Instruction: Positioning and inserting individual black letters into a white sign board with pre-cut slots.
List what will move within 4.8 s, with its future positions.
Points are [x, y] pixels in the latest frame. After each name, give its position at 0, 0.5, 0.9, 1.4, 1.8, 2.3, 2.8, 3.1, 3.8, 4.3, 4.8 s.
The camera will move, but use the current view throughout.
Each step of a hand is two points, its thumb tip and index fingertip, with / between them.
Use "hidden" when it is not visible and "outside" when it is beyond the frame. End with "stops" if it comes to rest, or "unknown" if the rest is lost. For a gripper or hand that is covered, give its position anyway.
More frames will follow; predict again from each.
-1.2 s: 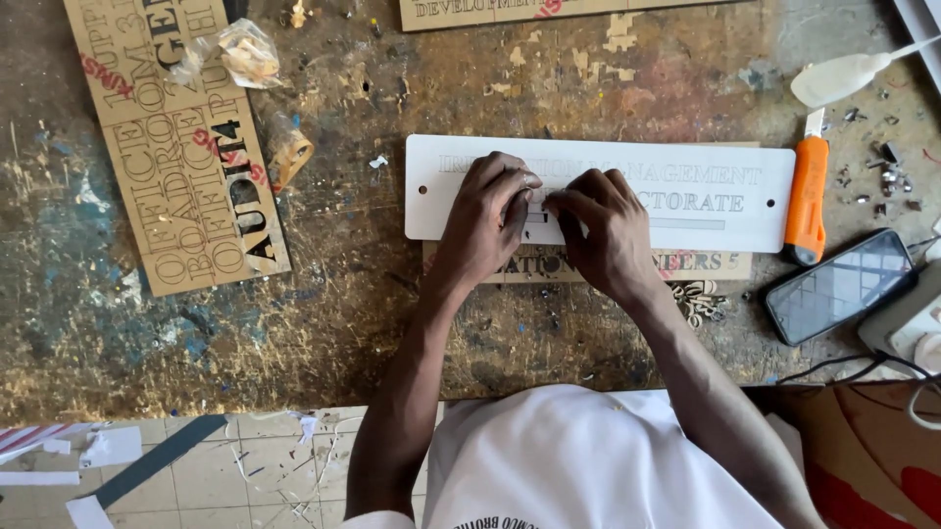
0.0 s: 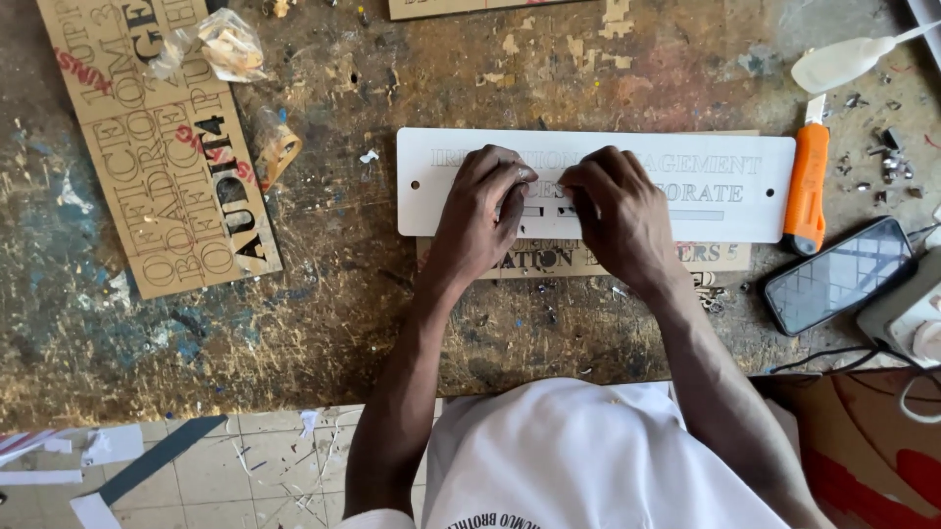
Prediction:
left hand: [524, 187]/[537, 184] [525, 188]/[538, 184] [532, 191]/[537, 183] [533, 192]/[539, 184] [534, 193]/[538, 183] [535, 192]/[539, 182] [533, 193]/[538, 185] [535, 190]/[538, 183] [534, 186]/[543, 171] [538, 239]/[510, 184] [548, 228]/[553, 191]
right hand: [571, 183]/[566, 184] [572, 192]/[565, 195] [573, 187]/[566, 192] [576, 196]/[569, 185] [578, 190]/[572, 192] [569, 196]/[558, 200] [574, 204]/[559, 205] [588, 212]/[569, 200] [550, 261]/[535, 251] [597, 246]/[588, 215] [628, 229]/[612, 208]

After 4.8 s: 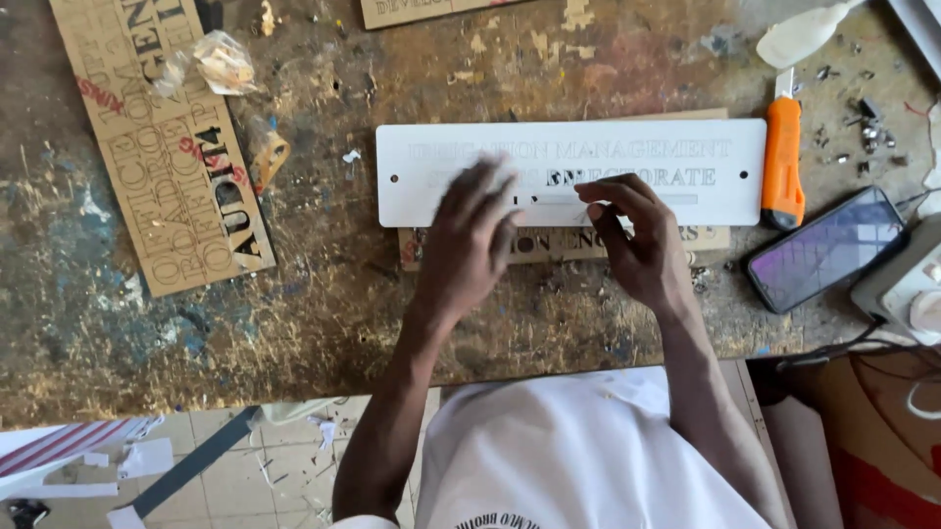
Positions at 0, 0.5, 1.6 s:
left hand: [518, 212]/[521, 176] [395, 213]/[410, 186] [521, 196]/[510, 154]
right hand: [592, 207]/[576, 189] [576, 212]/[560, 201] [563, 186]/[552, 187]

